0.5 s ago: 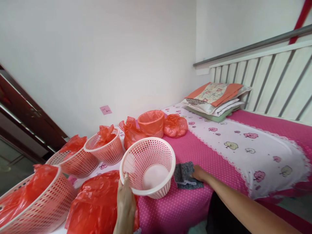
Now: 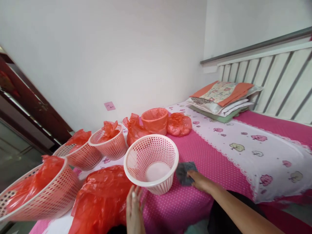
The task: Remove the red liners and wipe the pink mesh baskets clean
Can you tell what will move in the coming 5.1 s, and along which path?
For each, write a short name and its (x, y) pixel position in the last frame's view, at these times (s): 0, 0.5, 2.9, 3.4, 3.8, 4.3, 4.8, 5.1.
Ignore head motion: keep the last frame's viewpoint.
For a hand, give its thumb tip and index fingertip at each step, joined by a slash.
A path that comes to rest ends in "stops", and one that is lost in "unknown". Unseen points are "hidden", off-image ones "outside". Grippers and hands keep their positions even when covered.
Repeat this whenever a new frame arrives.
red plastic liner: (103, 199) (103, 199) outside outside (142, 196) (154, 158) (154, 169) (154, 165)
left hand: (135, 192)/(137, 186) (102, 219)/(92, 213) unknown
right hand: (190, 177)/(186, 172) (188, 199)/(186, 199) outside (190, 185)/(184, 185) (200, 143)/(198, 141) (177, 143)/(176, 144) (180, 155)/(175, 154) (183, 154)/(180, 153)

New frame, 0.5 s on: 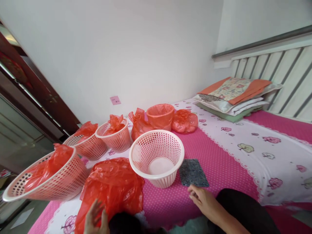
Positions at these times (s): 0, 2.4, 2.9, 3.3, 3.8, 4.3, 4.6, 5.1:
red plastic liner: (113, 190) outside (132, 229) (149, 187) (159, 153) (159, 162) (159, 160) (159, 156)
right hand: (190, 194)/(188, 194) outside/(135, 233) (197, 180)/(190, 180) (211, 140)/(208, 138) (183, 139)/(181, 140) (185, 151)/(180, 150) (188, 151)/(185, 149) (182, 140)/(178, 136)

